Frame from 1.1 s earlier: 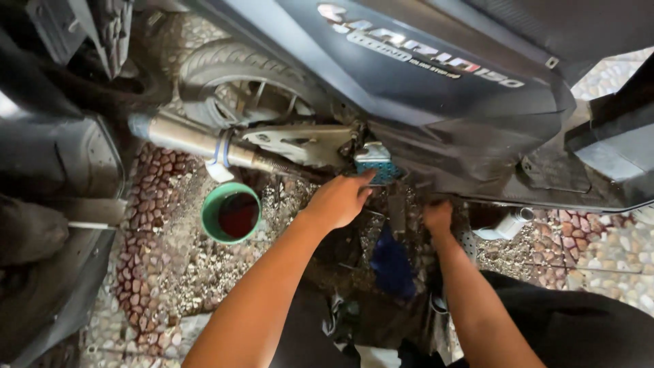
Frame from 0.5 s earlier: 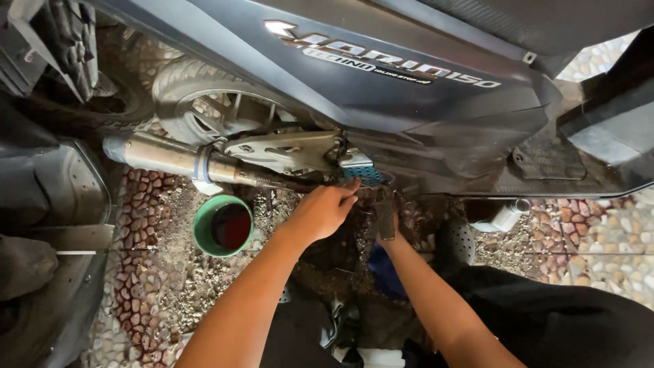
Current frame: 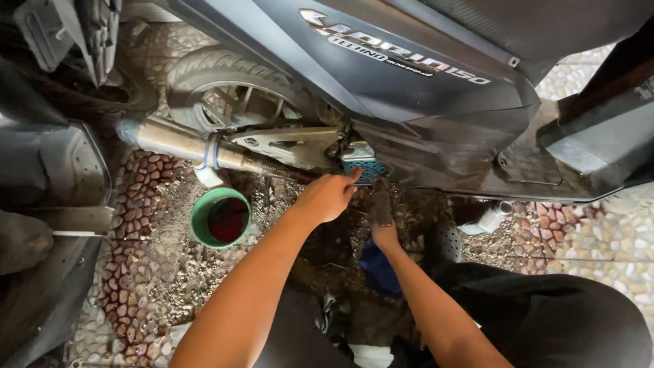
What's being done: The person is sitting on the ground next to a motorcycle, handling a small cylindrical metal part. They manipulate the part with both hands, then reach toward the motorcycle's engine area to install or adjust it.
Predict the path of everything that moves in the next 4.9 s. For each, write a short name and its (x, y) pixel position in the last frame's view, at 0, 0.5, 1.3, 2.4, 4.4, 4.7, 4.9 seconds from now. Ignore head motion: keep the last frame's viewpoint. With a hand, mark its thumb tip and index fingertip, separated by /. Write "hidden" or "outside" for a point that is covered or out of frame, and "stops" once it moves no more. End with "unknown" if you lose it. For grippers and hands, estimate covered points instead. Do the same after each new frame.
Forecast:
small metal wrench: hidden hidden (404, 195) (422, 201) (371, 196) (391, 202) (405, 207)
left hand: (353, 190)/(362, 172) (348, 193)/(356, 168) (349, 196)/(355, 169) (347, 193)/(358, 172) (343, 195)/(355, 180) stops
right hand: (376, 213)/(376, 214) (388, 209)/(389, 197) (405, 196)/(409, 195) (411, 196)/(416, 187) (386, 186)/(380, 184) (381, 205)/(390, 197) (396, 204)/(403, 194)

